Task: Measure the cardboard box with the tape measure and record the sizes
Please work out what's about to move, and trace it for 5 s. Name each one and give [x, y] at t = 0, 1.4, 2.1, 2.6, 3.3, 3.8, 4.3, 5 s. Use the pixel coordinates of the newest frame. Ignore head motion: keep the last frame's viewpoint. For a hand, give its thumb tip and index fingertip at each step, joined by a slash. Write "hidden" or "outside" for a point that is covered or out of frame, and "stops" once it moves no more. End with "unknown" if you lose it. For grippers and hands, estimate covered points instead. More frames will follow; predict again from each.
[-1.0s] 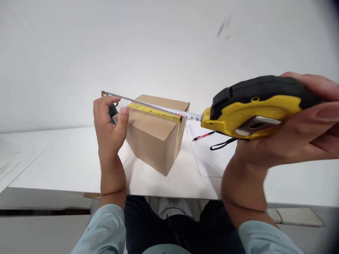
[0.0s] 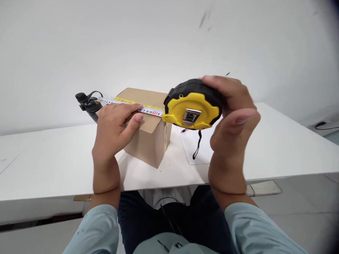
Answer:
red and black pen: [184, 131] [187, 127] [196, 132] [195, 130] stops
right hand: [256, 118]/[199, 83] [196, 129]/[194, 130] [192, 124]/[185, 134] [183, 126]/[184, 135] stops

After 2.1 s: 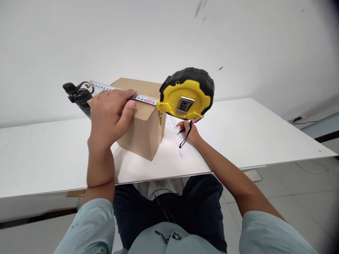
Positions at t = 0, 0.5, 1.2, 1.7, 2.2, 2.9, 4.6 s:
yellow and black tape measure: [186, 95] [186, 94] [188, 93] [187, 94] [187, 97] [187, 97] [171, 117]
left hand: [134, 100]/[137, 96] [134, 102]/[138, 98] [133, 102]/[139, 98] [135, 101]/[140, 98] [135, 100]/[140, 101] [135, 100]/[138, 103] [133, 100]/[138, 100]
right hand: [185, 118]/[178, 128] [176, 120]/[178, 129] stops

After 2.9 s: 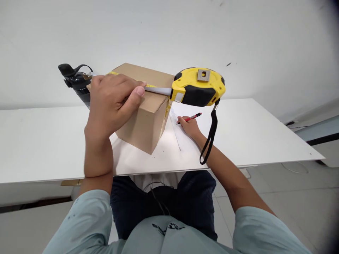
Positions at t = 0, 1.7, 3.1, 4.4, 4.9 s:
yellow and black tape measure: [199, 87] [178, 108] [178, 108] [176, 111] [190, 96]
red and black pen: [190, 118] hidden [192, 116] hidden [170, 119]
left hand: [142, 85]/[143, 91] [140, 85]/[142, 88] [141, 85]/[143, 87] [136, 90]/[146, 91] [136, 91]/[145, 94]

